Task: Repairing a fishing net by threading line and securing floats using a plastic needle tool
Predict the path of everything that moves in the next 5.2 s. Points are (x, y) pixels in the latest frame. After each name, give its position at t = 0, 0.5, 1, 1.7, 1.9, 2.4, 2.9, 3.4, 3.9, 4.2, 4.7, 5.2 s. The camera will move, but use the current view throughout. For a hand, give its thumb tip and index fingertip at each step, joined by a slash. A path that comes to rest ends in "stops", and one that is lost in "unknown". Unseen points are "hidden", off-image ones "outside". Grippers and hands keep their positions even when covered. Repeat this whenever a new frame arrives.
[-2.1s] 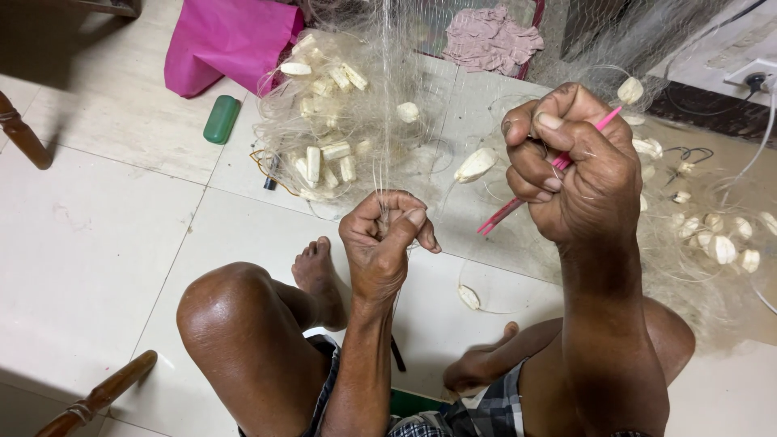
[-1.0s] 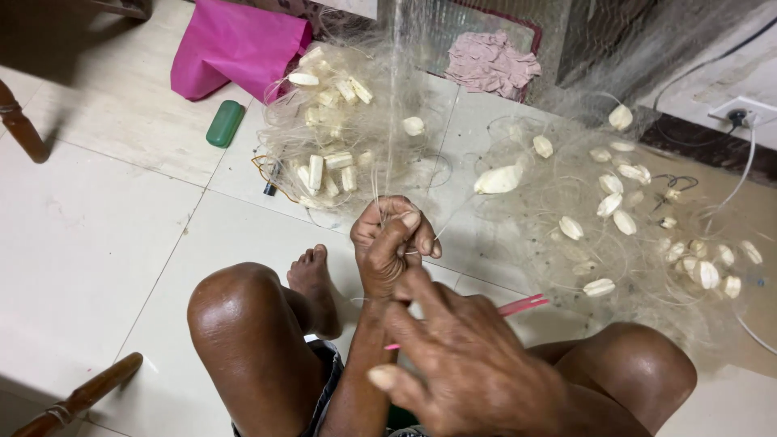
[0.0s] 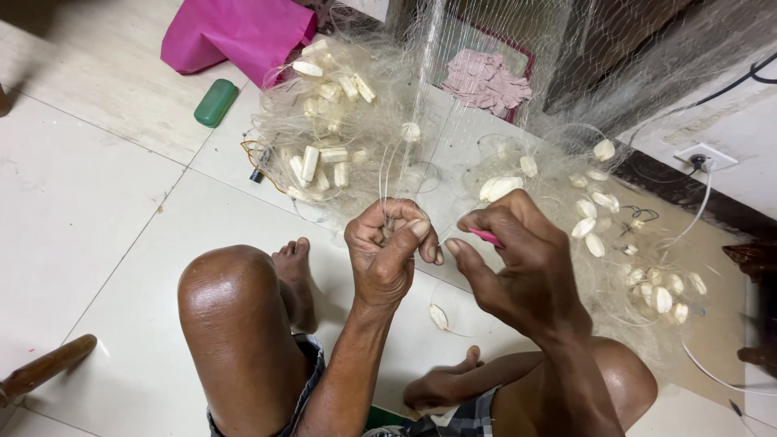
pink plastic netting needle: (495, 239) (536, 257) (511, 246) (499, 240) (485, 246) (466, 249) (380, 374) (484, 242) (484, 233) (490, 256) (573, 234) (770, 280)
clear nylon fishing net: (403, 143) (399, 144) (401, 146) (411, 146) (414, 146) (412, 147) (401, 142) (409, 145) (429, 145) (430, 140) (426, 137) (411, 139)
large white oval float: (501, 188) (482, 179) (501, 190) (503, 193) (496, 189) (514, 203) (498, 184) (498, 184) (498, 184) (507, 174) (498, 169) (520, 180)
left hand: (420, 228)/(421, 223) (417, 225)/(416, 220) (417, 228)/(418, 224) (434, 237)/(435, 231) (436, 235)/(438, 230) (431, 233)/(435, 226) (426, 224)/(427, 218) (437, 227)/(438, 221) (459, 231)/(460, 225) (461, 219)/(460, 221) (453, 213)/(452, 216) (437, 212)/(434, 212)
right hand: (453, 247)/(461, 229) (495, 249)/(504, 261) (455, 242)/(471, 244) (440, 263)/(463, 243) (421, 264)/(437, 245) (417, 247)/(414, 250) (343, 404)/(353, 413) (477, 248)/(471, 227) (482, 226)/(493, 214) (505, 210)/(506, 202) (612, 196)/(583, 193) (776, 214)/outside

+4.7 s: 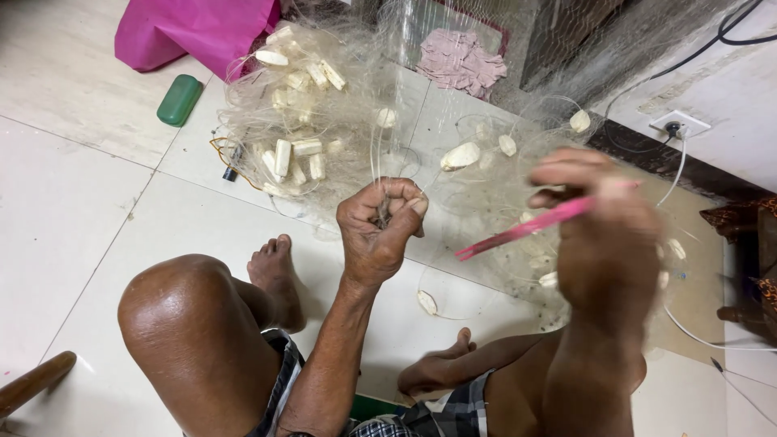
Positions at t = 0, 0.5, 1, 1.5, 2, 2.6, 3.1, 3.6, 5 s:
pink plastic netting needle: (544, 220) (743, 251) (548, 218) (516, 216) (526, 221) (526, 170) (525, 174) (523, 172) (570, 219)
clear nylon fishing net: (388, 124) (373, 126) (380, 128) (383, 128) (386, 131) (391, 135) (395, 136) (396, 136) (386, 131)
large white oval float: (460, 155) (478, 168) (478, 168) (478, 168) (478, 168) (478, 168) (478, 168) (478, 168) (446, 158)
left hand: (423, 203)/(421, 206) (406, 203)/(403, 203) (411, 211)/(411, 207) (415, 212)/(414, 206) (425, 217)/(425, 211) (417, 226)/(424, 212) (428, 226)/(435, 210) (429, 214)/(432, 213) (421, 206)/(415, 202)
right hand: (581, 178)/(552, 176) (749, 184)/(754, 190) (485, 214)/(493, 188) (468, 203)/(471, 205) (513, 203)/(517, 204) (521, 138)/(524, 137) (518, 142)/(520, 143) (516, 140)/(519, 141) (531, 209)/(533, 212)

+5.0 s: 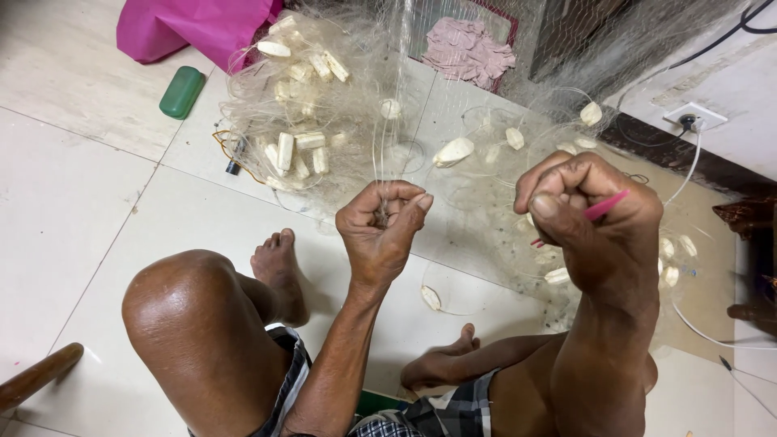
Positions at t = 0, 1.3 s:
pink plastic netting needle: (583, 216) (525, 238)
large white oval float: (453, 152) (489, 171)
left hand: (426, 201)/(420, 197) (403, 201)/(409, 201)
right hand: (541, 206)/(543, 209) (482, 230)/(484, 230)

